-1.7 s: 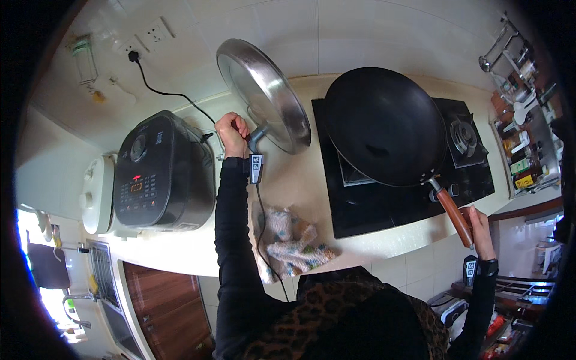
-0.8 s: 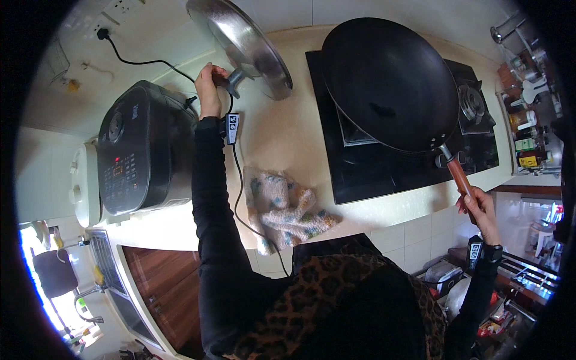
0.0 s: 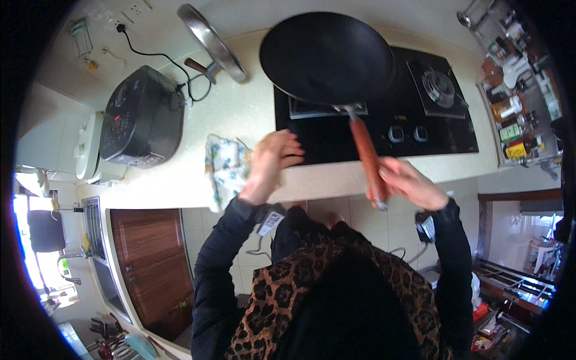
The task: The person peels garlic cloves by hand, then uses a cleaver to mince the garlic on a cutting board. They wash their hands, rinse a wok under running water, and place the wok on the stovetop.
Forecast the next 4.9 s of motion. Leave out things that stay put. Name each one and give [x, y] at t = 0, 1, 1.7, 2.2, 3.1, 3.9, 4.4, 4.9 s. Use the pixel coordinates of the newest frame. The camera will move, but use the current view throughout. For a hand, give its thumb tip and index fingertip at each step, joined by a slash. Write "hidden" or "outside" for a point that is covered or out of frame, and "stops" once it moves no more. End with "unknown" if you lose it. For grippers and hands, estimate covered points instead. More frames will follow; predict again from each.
black wok with wooden handle: [327, 59] [349, 69] [367, 119] [301, 209] [187, 316] [153, 299] [132, 307] [105, 298]
chrome faucet lever: hidden hidden hidden hidden hidden hidden [76, 274] [82, 256]
left hand: [276, 126]/[288, 133] [355, 124]/[350, 125] [355, 196]/[352, 196] [310, 284]/[309, 278] [203, 342]/[222, 335] [184, 320]/[192, 321] [154, 327]/[161, 330] [120, 311]/[124, 312]
right hand: [382, 168]/[368, 169] [418, 123]/[415, 129] [397, 136]/[390, 146] [352, 200]/[335, 208] [210, 296]/[216, 302] [168, 299]/[178, 298] [102, 265]/[106, 264] [87, 250]/[80, 244]

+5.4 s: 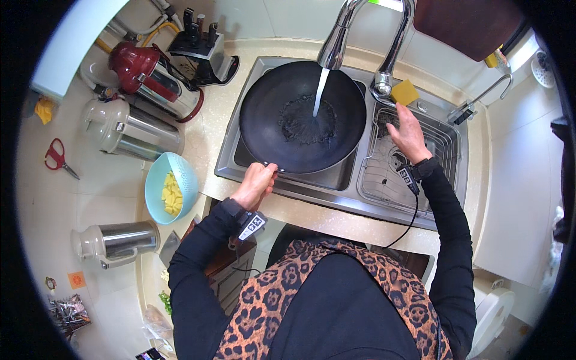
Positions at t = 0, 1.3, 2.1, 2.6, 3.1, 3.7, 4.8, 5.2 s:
black wok with wooden handle: [302, 117] [285, 110] [297, 118] [273, 118] [261, 110] [279, 126] [308, 154] [317, 152]
left hand: [275, 166]/[273, 180] [254, 152]/[253, 167] [261, 155]/[258, 172] [244, 162]/[232, 172] [217, 157]/[204, 159] [214, 177]/[207, 173] [242, 195]/[236, 197] [236, 205]/[229, 206]
right hand: [390, 126]/[399, 102] [401, 128]/[407, 111] [399, 119]/[400, 115] [397, 117]/[394, 122] [342, 153]/[343, 147] [355, 117]/[355, 113] [342, 105]/[348, 102] [364, 103]/[369, 100]

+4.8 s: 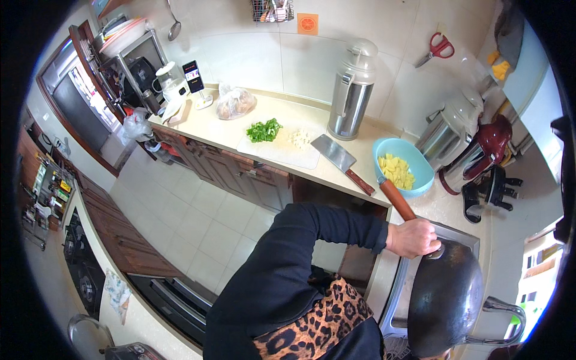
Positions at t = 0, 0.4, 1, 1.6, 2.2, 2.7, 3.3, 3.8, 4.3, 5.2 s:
black wok with wooden handle: [445, 297] [447, 303] [448, 280] [294, 199] [147, 161] [86, 232] [74, 289] stops
steel-rimmed glass wok lid: [90, 337] [90, 337] [90, 337] [90, 337] [90, 337] [90, 337] [90, 337] [90, 337] [103, 351] [89, 335]
left hand: [422, 250]/[424, 246] [416, 244]/[419, 240] [397, 258]/[393, 246] [247, 232]/[239, 240] [154, 198]/[156, 210] [102, 243]/[107, 246] [83, 285]/[86, 288] [89, 308]/[99, 311] [114, 359]/[117, 358] [100, 345]/[105, 343]
right hand: [452, 309]/[452, 313] [451, 324]/[452, 327] [474, 309]/[479, 308] [396, 272]/[391, 266] [233, 156]/[234, 162] [156, 157]/[159, 161] [108, 208]/[112, 210] [93, 225]/[95, 227] [82, 235]/[86, 236] [87, 248]/[90, 250]

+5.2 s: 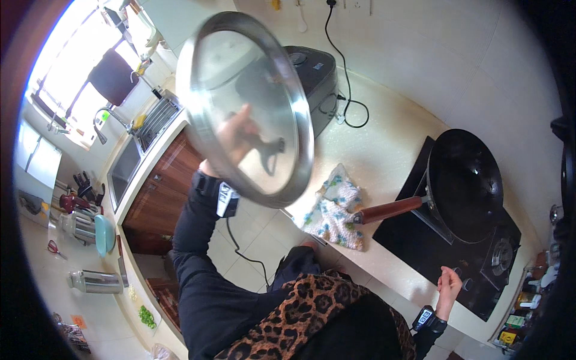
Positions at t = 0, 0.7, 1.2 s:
steel-rimmed glass wok lid: [247, 110] [193, 116] [183, 107]
left hand: [245, 107]/[247, 118] [189, 129]/[187, 135] [180, 119]/[179, 123]

